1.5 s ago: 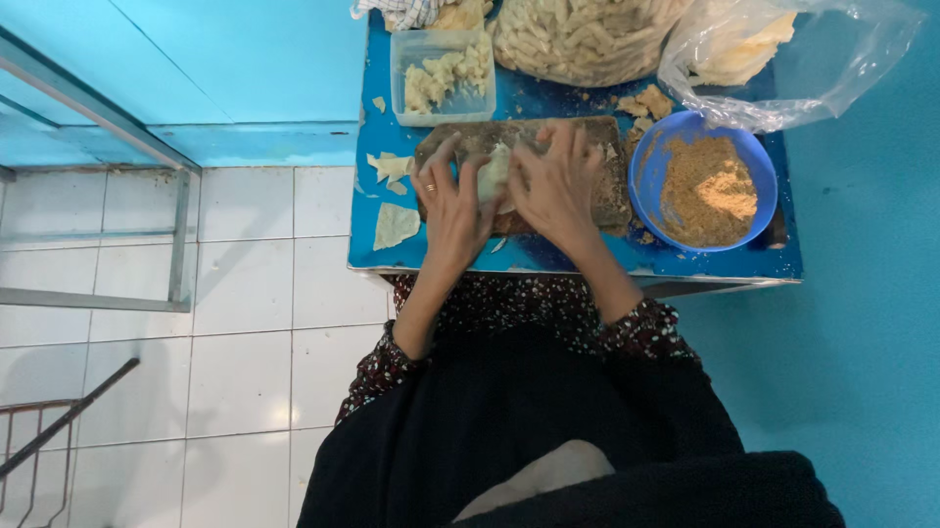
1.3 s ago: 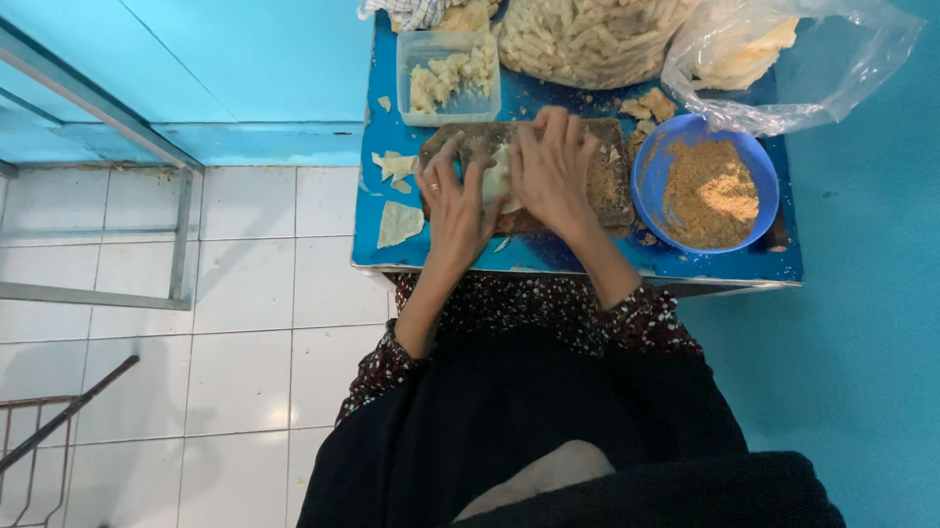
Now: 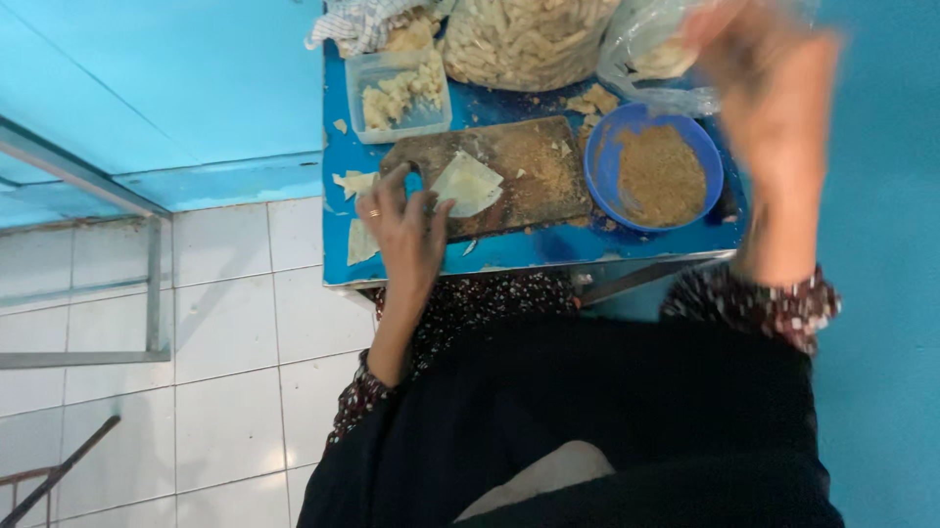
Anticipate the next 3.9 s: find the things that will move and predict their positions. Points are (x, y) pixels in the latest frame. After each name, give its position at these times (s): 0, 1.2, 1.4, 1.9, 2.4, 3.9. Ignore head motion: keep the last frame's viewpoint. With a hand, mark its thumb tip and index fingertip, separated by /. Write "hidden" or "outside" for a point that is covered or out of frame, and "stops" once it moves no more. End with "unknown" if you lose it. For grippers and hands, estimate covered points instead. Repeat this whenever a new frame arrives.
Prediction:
left hand: (448, 203)/(432, 199) (448, 210)/(443, 209) (449, 209)/(443, 206) (456, 201)/(454, 192) (459, 214)/(454, 208) (457, 204)/(450, 187)
right hand: (660, 100)/(658, 84) (509, 188)/(517, 167) (467, 200)/(460, 183) (488, 196)/(500, 189) (484, 201)/(477, 183) (473, 188)/(472, 178)

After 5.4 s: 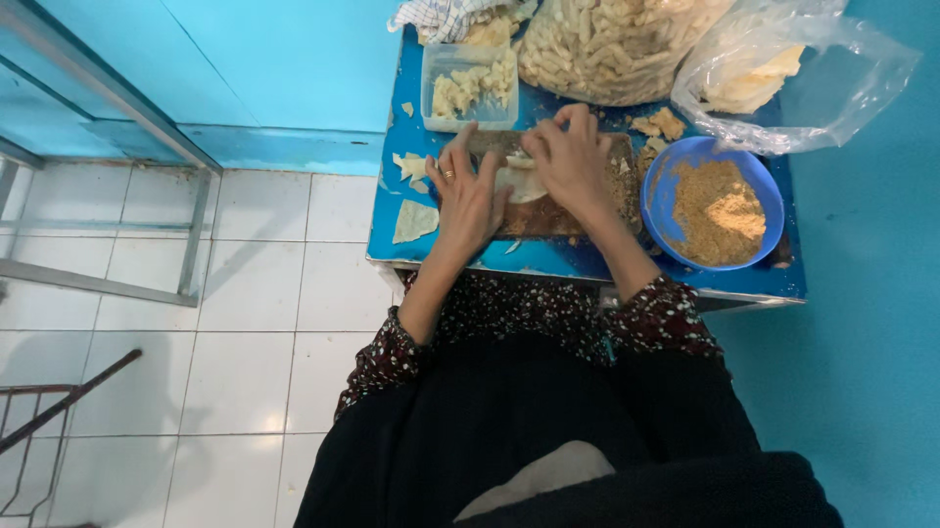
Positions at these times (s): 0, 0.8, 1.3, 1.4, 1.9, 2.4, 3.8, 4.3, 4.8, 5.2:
pale pastry wrapper piece: (520, 161) (536, 180) stops
stack of round pastry wrappers: hidden hidden hidden hidden (55, 354) (258, 284) (923, 124) (795, 94) (763, 16) (754, 45)
clear plastic bag: (789, 76) (789, 76) (789, 76) (789, 76) (789, 76) (789, 76) (777, 71) (786, 37) (790, 42) (780, 24)
left hand: (506, 188)/(499, 160) (422, 197)/(414, 167) (393, 196)/(424, 162) (392, 193)/(429, 160) (319, 246)/(355, 174) (221, 249)/(252, 231) (778, 52)/(751, 44) outside (819, 22)/(832, 9) (799, 107)/(745, 96)
right hand: (523, 150)/(531, 142) (547, 178)/(538, 123) (641, 137)/(599, 115) (614, 145)/(561, 124) (533, 159)/(458, 132) (473, 192)/(390, 169) outside (830, 74)/(802, 59) outside (744, 100)/(746, 96)

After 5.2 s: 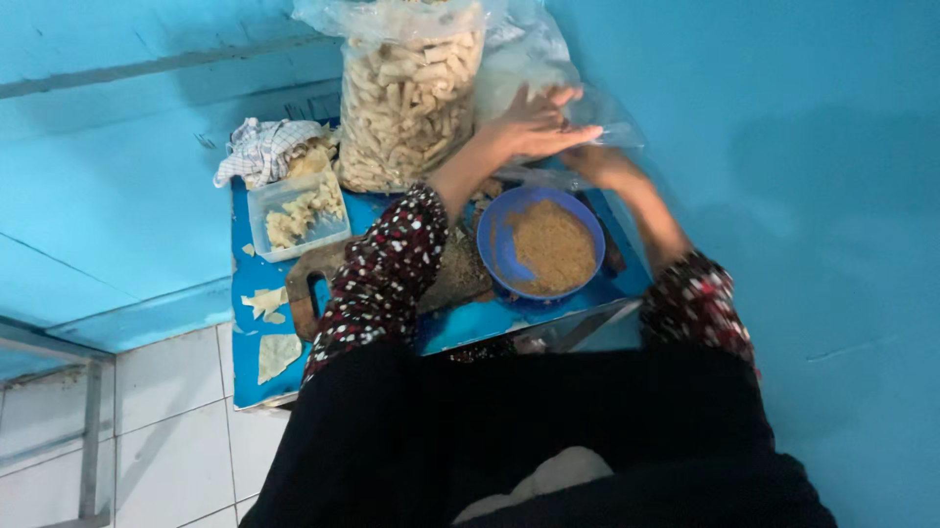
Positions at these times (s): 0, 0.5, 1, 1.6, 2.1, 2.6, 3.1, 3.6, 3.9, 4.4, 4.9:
pale pastry wrapper piece: (382, 274) (382, 274) (382, 274) (382, 274) (382, 274) (382, 274) (382, 274) (386, 271) (394, 274) (407, 241) hidden
clear plastic bag: (540, 88) (538, 105) (542, 99) (538, 110) (533, 113) (514, 126) stops
left hand: (587, 140)/(549, 143) (570, 178)/(569, 144) (537, 183)/(559, 107) (534, 180)/(526, 179) (569, 178)/(530, 179) (582, 178)/(594, 147) (331, 293)/(316, 274) (392, 283)/(380, 277) (400, 284)/(394, 280) (402, 296)/(379, 265) (360, 293)/(346, 290)
right hand: (547, 147)/(550, 143) (601, 187)/(574, 127) (614, 66)/(595, 43) (631, 193)/(621, 167) (610, 258)/(613, 218) (675, 259)/(668, 233) (635, 255)/(631, 227) (639, 258)/(663, 222) (527, 268)/(526, 241) (451, 233)/(442, 222) (531, 132)/(521, 127)

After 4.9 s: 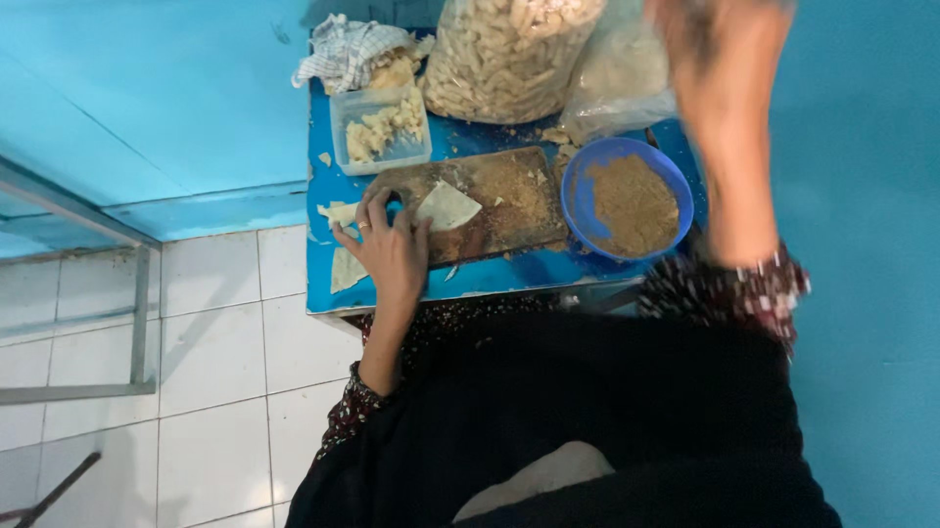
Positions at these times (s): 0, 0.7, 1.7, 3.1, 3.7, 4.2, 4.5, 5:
left hand: (422, 221)/(409, 216) (426, 221)/(417, 216) (421, 222)/(417, 203) (432, 230)/(434, 218) (436, 207)/(430, 198) (433, 212)/(432, 203) (437, 205)/(429, 197) (436, 203)/(434, 197)
right hand: (655, 76)/(647, 69) (627, 251)/(600, 211) (558, 206)/(575, 167) (463, 211)/(462, 187) (451, 205)/(448, 192) (457, 210)/(460, 203) (454, 208)/(459, 198) (449, 206)/(455, 191)

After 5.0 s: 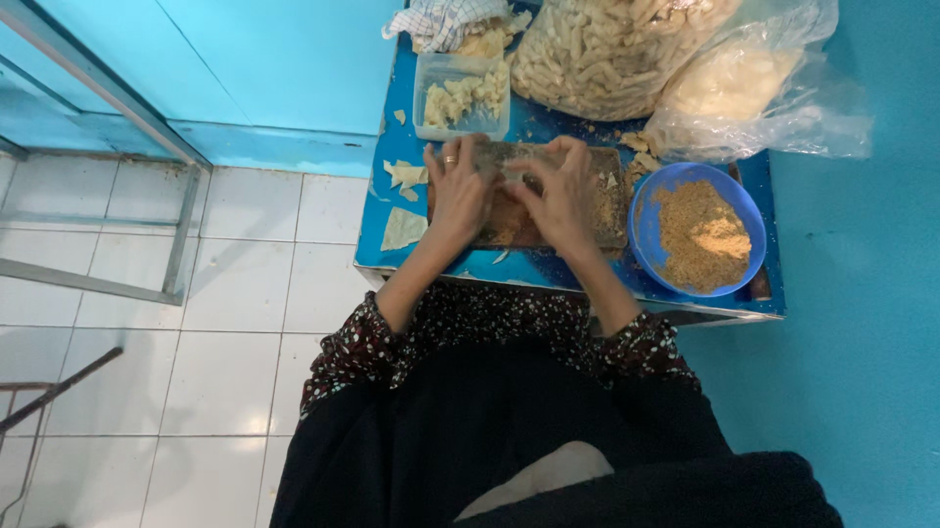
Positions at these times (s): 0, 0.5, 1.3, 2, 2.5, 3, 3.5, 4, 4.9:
pale pastry wrapper piece: (508, 176) (508, 181) (510, 173) (494, 219) (643, 66) hidden hidden hidden hidden
pale pastry wrapper piece: (402, 227) (402, 227) (409, 227) (414, 227) (450, 206) (516, 209) (506, 208) stops
left hand: (495, 184)/(494, 177) (495, 187)/(493, 179) (439, 188)/(443, 163) (399, 227)/(393, 219) (449, 203)/(446, 181) (502, 204)/(512, 186) (479, 210)/(487, 189) (483, 214)/(483, 196) (478, 226)/(477, 219)
right hand: (509, 190)/(517, 176) (514, 195)/(518, 181) (514, 165)/(520, 164) (500, 224)/(510, 219) (678, 82)/(667, 72) (759, 126)/(776, 77) (685, 280)/(670, 245) (607, 219)/(620, 194) (523, 217)/(534, 210)

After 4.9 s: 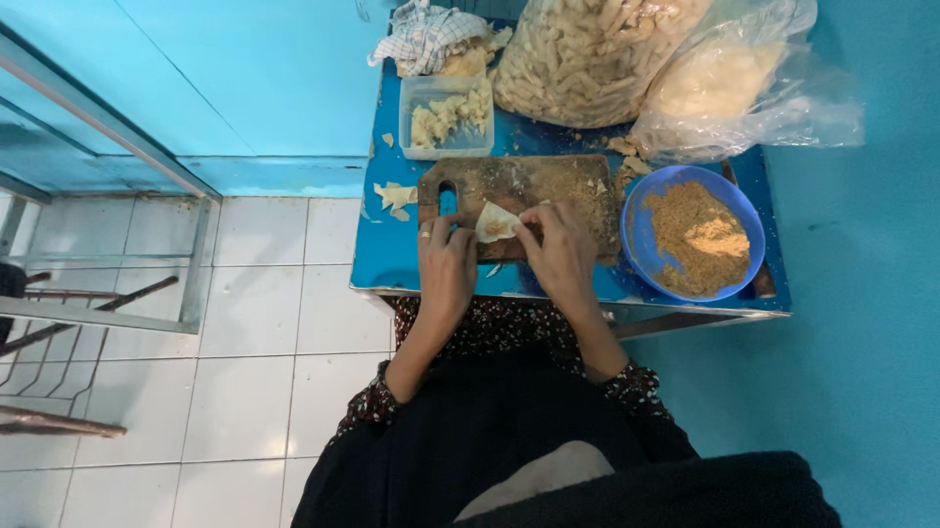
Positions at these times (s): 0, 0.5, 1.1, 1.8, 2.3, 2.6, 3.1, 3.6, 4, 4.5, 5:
pale pastry wrapper piece: (496, 223) (500, 223) (493, 217) (500, 225) (501, 230) (502, 229) (499, 226) (502, 215) (499, 237) (507, 252) (481, 223)
left hand: (472, 240)/(471, 233) (489, 233)/(492, 225) (486, 249)/(488, 233) (487, 235)/(479, 221) (491, 241)/(489, 235) (493, 237)/(487, 229) (485, 235)/(484, 216) (439, 233)/(427, 206) (504, 257)/(497, 225) (504, 269)/(507, 251) (475, 228)/(471, 222)
right hand: (516, 228)/(527, 220) (518, 227)/(526, 210) (506, 240)/(505, 224) (505, 235)/(508, 225) (507, 237)/(515, 232) (504, 244)/(510, 236) (506, 231)/(513, 224) (504, 209)/(511, 201) (510, 247)/(506, 240) (551, 280)/(543, 255) (742, 286)/(782, 242)

